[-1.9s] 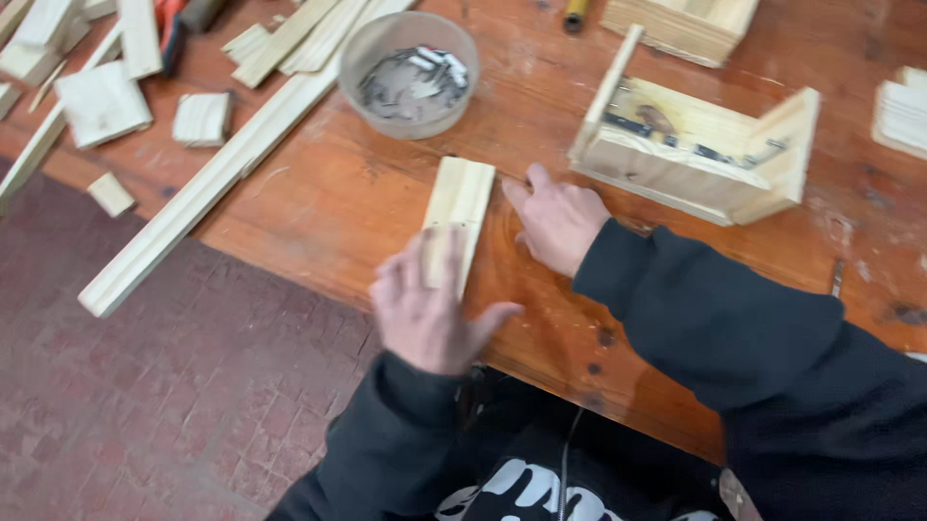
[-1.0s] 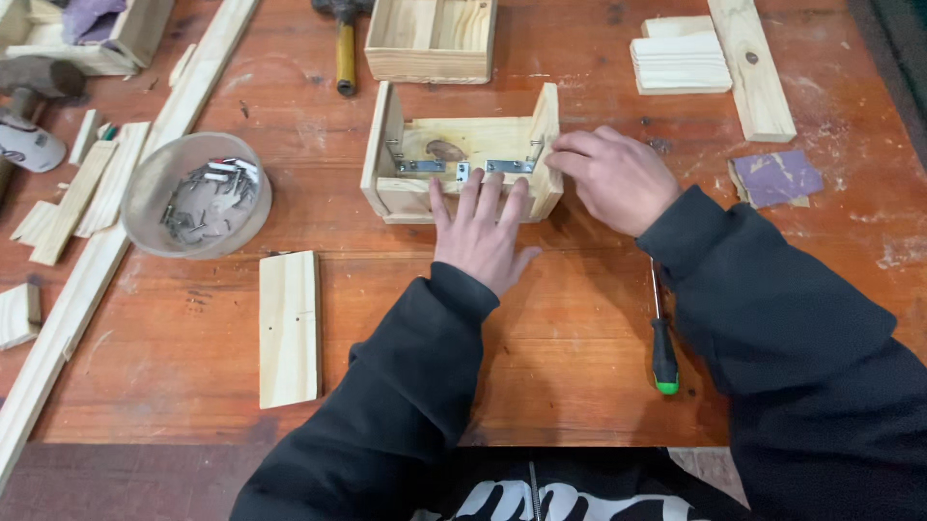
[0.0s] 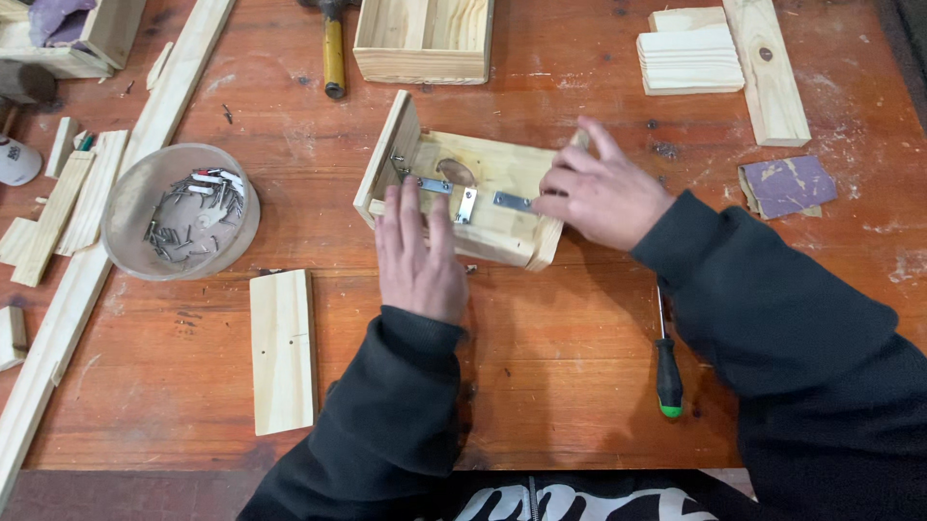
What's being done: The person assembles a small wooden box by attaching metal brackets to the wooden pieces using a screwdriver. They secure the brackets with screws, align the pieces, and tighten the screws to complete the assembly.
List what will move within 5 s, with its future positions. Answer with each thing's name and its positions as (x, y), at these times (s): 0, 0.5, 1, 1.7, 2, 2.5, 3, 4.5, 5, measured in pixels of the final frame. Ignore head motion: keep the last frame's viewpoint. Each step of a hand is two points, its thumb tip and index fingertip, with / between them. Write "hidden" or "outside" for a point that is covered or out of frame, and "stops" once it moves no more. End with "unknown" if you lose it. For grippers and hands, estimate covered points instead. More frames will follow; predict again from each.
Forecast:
wooden box frame with metal brackets: (475, 185) (525, 256) (556, 292) (574, 308) stops
screwdriver with black and green handle: (665, 347) (665, 347) (665, 347) (672, 351) (787, 340) (629, 223) (618, 223) (611, 224) (612, 231)
wooden side panel with one bracket: (456, 236) (464, 256) (484, 264) (544, 202) stops
small metal screw: hidden (523, 271) (523, 271) (523, 271) (523, 271) hidden hidden (544, 281) (546, 281)
left hand: (442, 252)/(443, 198) (435, 237)/(419, 195) (449, 235)/(472, 229) (494, 266)/(488, 233) (529, 247)/(515, 221) (577, 272)/(585, 269) (586, 267)/(581, 268) (590, 275)/(582, 261) (593, 267)/(588, 255)
right hand: (558, 205)/(546, 208) (534, 363)/(532, 338) (559, 458)/(547, 366) (676, 392)/(697, 334) (841, 380)/(846, 355) (646, 211)/(662, 201) (631, 226)/(663, 171) (644, 216)/(666, 163) (666, 225)/(670, 176)

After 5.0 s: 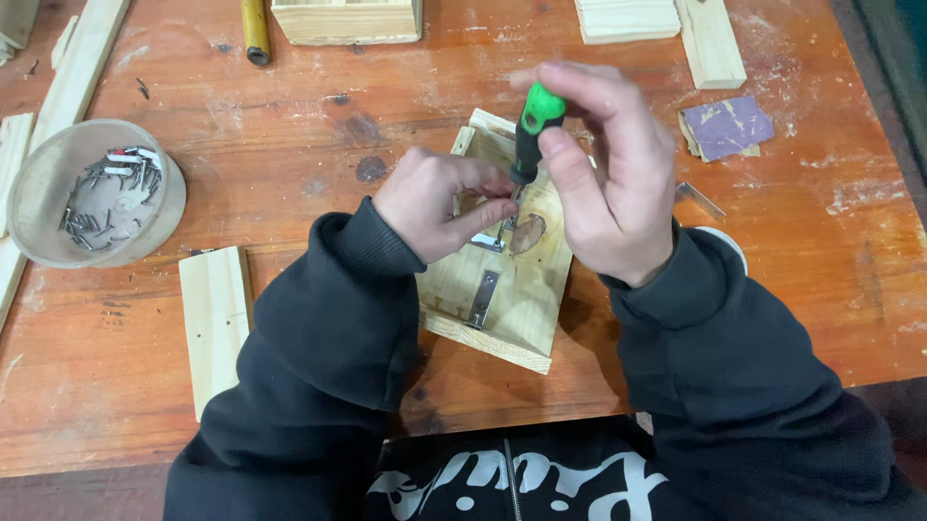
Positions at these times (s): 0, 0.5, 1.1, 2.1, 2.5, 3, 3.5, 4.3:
screwdriver with black and green handle: (526, 162) (536, 164) (534, 160) (538, 149) (538, 150) (539, 141) (538, 153) (527, 185)
left hand: (514, 204)/(511, 194) (514, 203)/(521, 191) (511, 201)/(511, 201) (516, 204)/(509, 203) (520, 206)/(506, 204) (515, 205)/(516, 200) (515, 215)/(506, 213) (522, 217)/(504, 210)
right hand: (554, 130)/(551, 75) (556, 147)/(554, 83) (545, 144)/(544, 73) (554, 145)/(552, 76) (556, 136)/(562, 73) (543, 145)/(556, 78) (528, 159)/(553, 97) (558, 171)/(531, 118)

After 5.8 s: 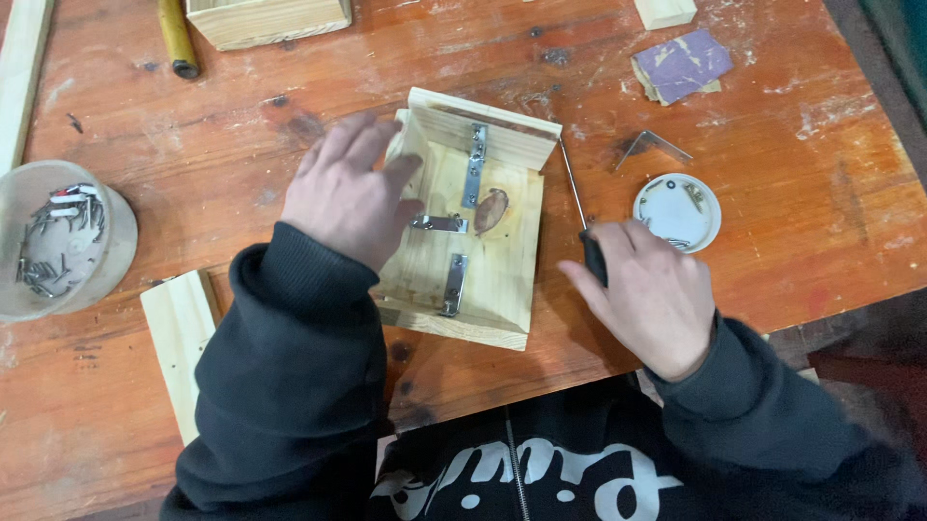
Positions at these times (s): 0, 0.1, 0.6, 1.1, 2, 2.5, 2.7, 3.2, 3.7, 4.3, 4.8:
screwdriver with black and green handle: (589, 243) (567, 191) (567, 191) (567, 191) (567, 191) (567, 191) (567, 191) (588, 244) (598, 268) (409, 129) (415, 122)
wooden side panel with one bracket: (400, 195) (396, 199) (390, 199) (346, 249) stops
small metal screw: (461, 224) (461, 224) (453, 228) (548, 260) (734, 227) (695, 233) hidden hidden hidden hidden hidden
small metal screw: hidden hidden hidden hidden (433, 225) (433, 225) (433, 225) (433, 225) (421, 224) (403, 222) (409, 217)
left hand: (417, 208)/(413, 166) (404, 201)/(399, 153) (405, 203)/(397, 152) (514, 256)/(522, 254) (682, 338)/(683, 332) (649, 278)/(659, 235) (655, 270)/(661, 234) (658, 306)/(666, 289) (471, 203)/(466, 196) (422, 190)/(414, 175) (434, 181)/(427, 173)
right hand: (571, 265)/(593, 242) (524, 254)/(533, 229) (461, 224)/(465, 229) (549, 259)/(543, 265) (717, 232)/(716, 225) (689, 233)/(688, 225) (697, 232)/(694, 217) (583, 279)/(568, 264) (601, 249)/(578, 245) (397, 154)/(410, 40) (400, 148)/(406, 37)

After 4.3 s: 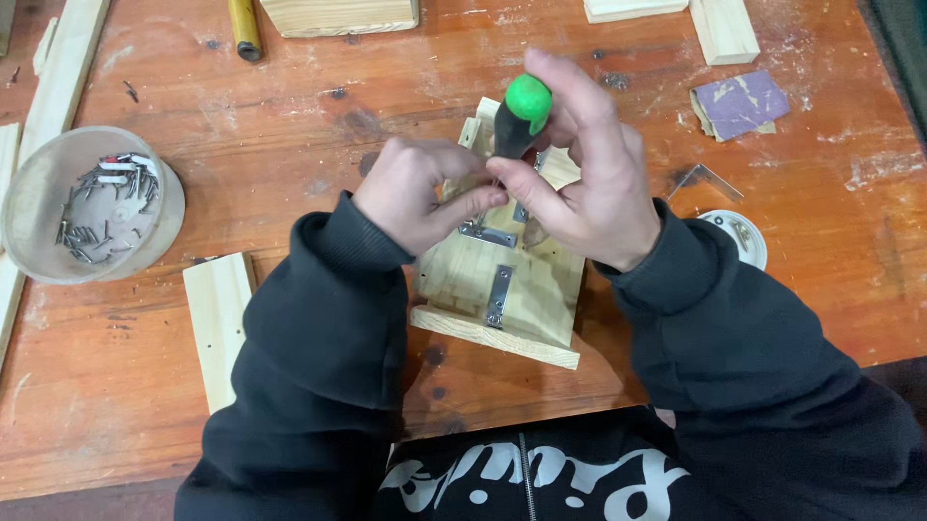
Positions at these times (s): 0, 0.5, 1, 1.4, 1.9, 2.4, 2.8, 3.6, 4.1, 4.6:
screwdriver with black and green handle: (511, 142) (517, 136) (523, 132) (519, 138) (523, 133) (522, 138) (537, 147) (520, 137) (516, 150) (524, 152)
right hand: (496, 165)/(545, 60) (500, 159)/(540, 56) (507, 159)/(545, 52) (502, 162)/(535, 61) (507, 158)/(547, 55) (504, 162)/(546, 62) (513, 167)/(576, 69) (526, 113)/(535, 37) (521, 134)/(550, 62) (521, 131)/(554, 56)

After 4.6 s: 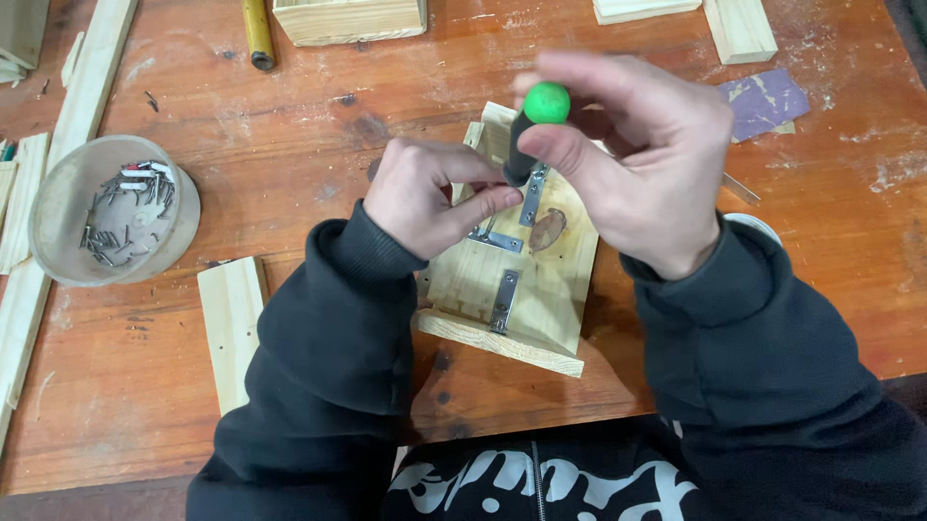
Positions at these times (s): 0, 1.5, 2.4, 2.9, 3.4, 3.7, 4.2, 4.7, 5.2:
screwdriver with black and green handle: (521, 156) (534, 148) (520, 152) (519, 154) (519, 148) (518, 157) (526, 160) (532, 153) (530, 132)
left hand: (521, 195)/(510, 192) (517, 180)/(525, 144) (514, 183)/(518, 136) (523, 186)/(521, 138) (516, 177)/(516, 128) (535, 208)/(518, 149) (522, 186)/(526, 148) (512, 187)/(525, 139) (519, 177)/(513, 138)
right hand: (515, 135)/(546, 60) (537, 141)/(538, 83) (556, 129)/(545, 87) (555, 137)/(520, 96) (546, 135)/(531, 73) (564, 130)/(529, 83) (563, 146)/(531, 86) (555, 148)/(551, 68) (526, 145)/(554, 48)

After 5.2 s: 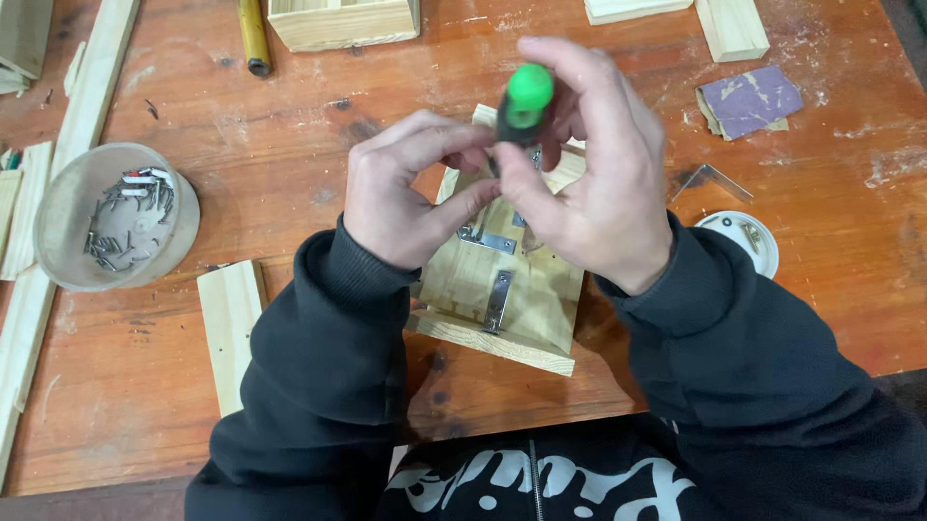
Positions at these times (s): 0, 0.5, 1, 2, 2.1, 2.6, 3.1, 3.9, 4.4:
screwdriver with black and green handle: (513, 133) (568, 121) (686, 128) (697, 155) (688, 174) (733, 326) (620, 238) stops
small metal screw: hidden hidden hidden hidden hidden (753, 400) (712, 326) (760, 279) hidden
left hand: (504, 177)/(497, 139) (473, 232)/(474, 223) (489, 211)/(481, 212) (509, 222)/(501, 213) (537, 220)/(529, 224) (748, 399)/(747, 388) (725, 326)/(738, 321) (735, 321)/(730, 291) (718, 335)/(697, 279)
right hand: (508, 146)/(530, 51) (551, 119)/(587, 31) (697, 90)/(810, 4) (709, 130)/(837, 30) (689, 181)/(805, 89) (728, 350)/(787, 385) (682, 344)/(707, 329) (768, 283)/(764, 278) (709, 236)/(716, 221)

